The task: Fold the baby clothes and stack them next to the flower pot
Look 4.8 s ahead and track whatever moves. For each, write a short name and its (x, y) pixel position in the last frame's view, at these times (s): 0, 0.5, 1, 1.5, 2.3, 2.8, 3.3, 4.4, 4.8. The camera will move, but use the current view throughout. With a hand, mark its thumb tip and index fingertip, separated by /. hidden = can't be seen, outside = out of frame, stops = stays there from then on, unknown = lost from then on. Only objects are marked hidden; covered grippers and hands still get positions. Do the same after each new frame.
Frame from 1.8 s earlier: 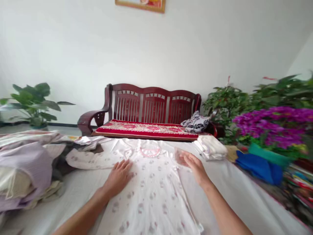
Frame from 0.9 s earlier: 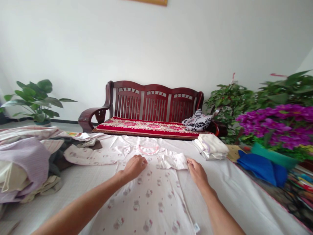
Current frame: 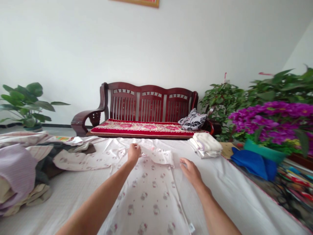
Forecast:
left hand: (139, 147)/(138, 146) (135, 146)/(133, 141) (129, 151)/(128, 146) (127, 155)/(127, 149) (127, 155)/(128, 149) (128, 158)/(134, 153) (127, 159)/(130, 157) (139, 165)/(138, 155) (138, 164)/(137, 154)
right hand: (182, 164)/(179, 159) (175, 168)/(174, 159) (170, 166)/(167, 160) (174, 165)/(171, 165) (172, 164)/(171, 166) (177, 159)/(173, 156) (164, 157)/(164, 151) (160, 160)/(162, 152) (148, 161)/(151, 151)

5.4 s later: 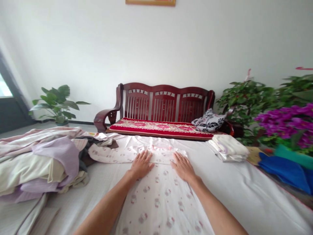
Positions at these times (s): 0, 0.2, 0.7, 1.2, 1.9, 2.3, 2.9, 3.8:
left hand: (153, 163)/(152, 154) (151, 165)/(149, 155) (124, 153)/(122, 150) (106, 152)/(101, 144) (106, 149)/(105, 147) (129, 146)/(131, 144) (123, 150)/(124, 147) (139, 161)/(139, 150)
right hand: (172, 162)/(173, 154) (172, 162)/(173, 154) (173, 162)/(174, 154) (173, 161)/(173, 155) (173, 162)/(173, 155) (174, 162)/(173, 156) (158, 154)/(155, 147) (171, 146)/(168, 147)

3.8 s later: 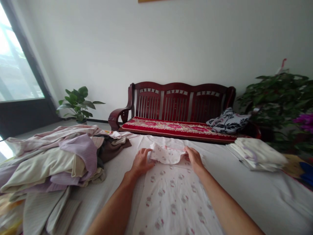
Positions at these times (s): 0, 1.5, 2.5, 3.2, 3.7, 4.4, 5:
left hand: (152, 162)/(152, 151) (151, 147)/(150, 145) (159, 151)/(163, 148) (150, 145)/(150, 146) (150, 145)/(150, 146) (163, 146)/(162, 147) (162, 145)/(161, 145)
right hand: (186, 149)/(182, 149) (194, 158)/(189, 152) (189, 158)/(185, 150) (193, 157)/(194, 156) (196, 158)/(194, 157) (189, 149)/(189, 149) (190, 148)/(190, 150)

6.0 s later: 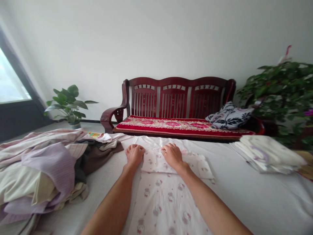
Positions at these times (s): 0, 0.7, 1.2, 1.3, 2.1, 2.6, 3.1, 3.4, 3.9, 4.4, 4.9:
white patterned baby shirt with pink collar: (170, 185) (169, 185) (170, 187) (170, 188) (172, 188) (171, 189) (174, 194) stops
left hand: (144, 150)/(143, 150) (143, 150)/(142, 152) (157, 155)/(155, 147) (158, 158)/(155, 149) (161, 169)/(161, 157) (161, 155)/(163, 156) (161, 164)/(159, 153) (156, 168)/(154, 156) (158, 204)/(162, 182) (136, 214)/(148, 207) outside
right hand: (163, 149)/(163, 152) (163, 148)/(164, 151) (168, 151)/(168, 147) (170, 154)/(171, 148) (193, 157)/(193, 157) (184, 153)/(183, 150) (183, 163)/(186, 154) (196, 167)/(197, 158) (192, 195)/(190, 176) (216, 201)/(206, 185) outside/(220, 202)

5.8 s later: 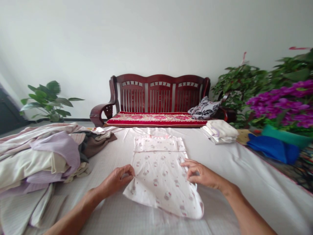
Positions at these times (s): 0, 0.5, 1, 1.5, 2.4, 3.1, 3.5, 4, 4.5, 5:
white patterned baby shirt with pink collar: (161, 170) (161, 168) (160, 159) stops
left hand: (133, 176)/(133, 178) (132, 179)/(138, 177) (132, 167)/(134, 170) (134, 159)/(131, 167) (133, 158)/(133, 153) (129, 159)/(133, 153) (146, 170)/(151, 162) (144, 179)/(145, 161) (131, 177)/(136, 176) (129, 172)/(133, 172)
right hand: (188, 179)/(188, 181) (200, 182)/(189, 179) (189, 166)/(189, 169) (186, 166)/(185, 164) (188, 164)/(183, 153) (192, 164)/(187, 157) (179, 164)/(174, 154) (176, 171)/(175, 158) (188, 176)/(182, 168) (196, 174)/(188, 173)

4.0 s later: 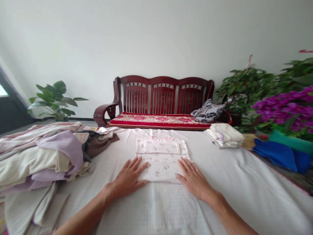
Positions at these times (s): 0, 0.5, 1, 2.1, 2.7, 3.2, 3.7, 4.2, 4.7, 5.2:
white patterned baby shirt with pink collar: (162, 160) (162, 160) (162, 159) (162, 146) (162, 146) (162, 146) (162, 146) (162, 145) (161, 138) (160, 144)
left hand: (146, 181)/(147, 163) (133, 178)/(138, 178) (131, 173)/(135, 174) (141, 135)/(140, 139) (154, 139)/(156, 138) (149, 143)/(148, 137) (142, 140)/(139, 137) (142, 140)/(138, 135) (141, 131)/(142, 131) (131, 143)/(136, 144)
right hand: (178, 175)/(177, 161) (191, 180)/(185, 172) (199, 179)/(191, 178) (183, 138)/(181, 135) (161, 141)/(161, 136) (177, 144)/(178, 139) (184, 143)/(185, 143) (183, 141)/(183, 138) (185, 136)/(185, 134) (187, 141)/(186, 141)

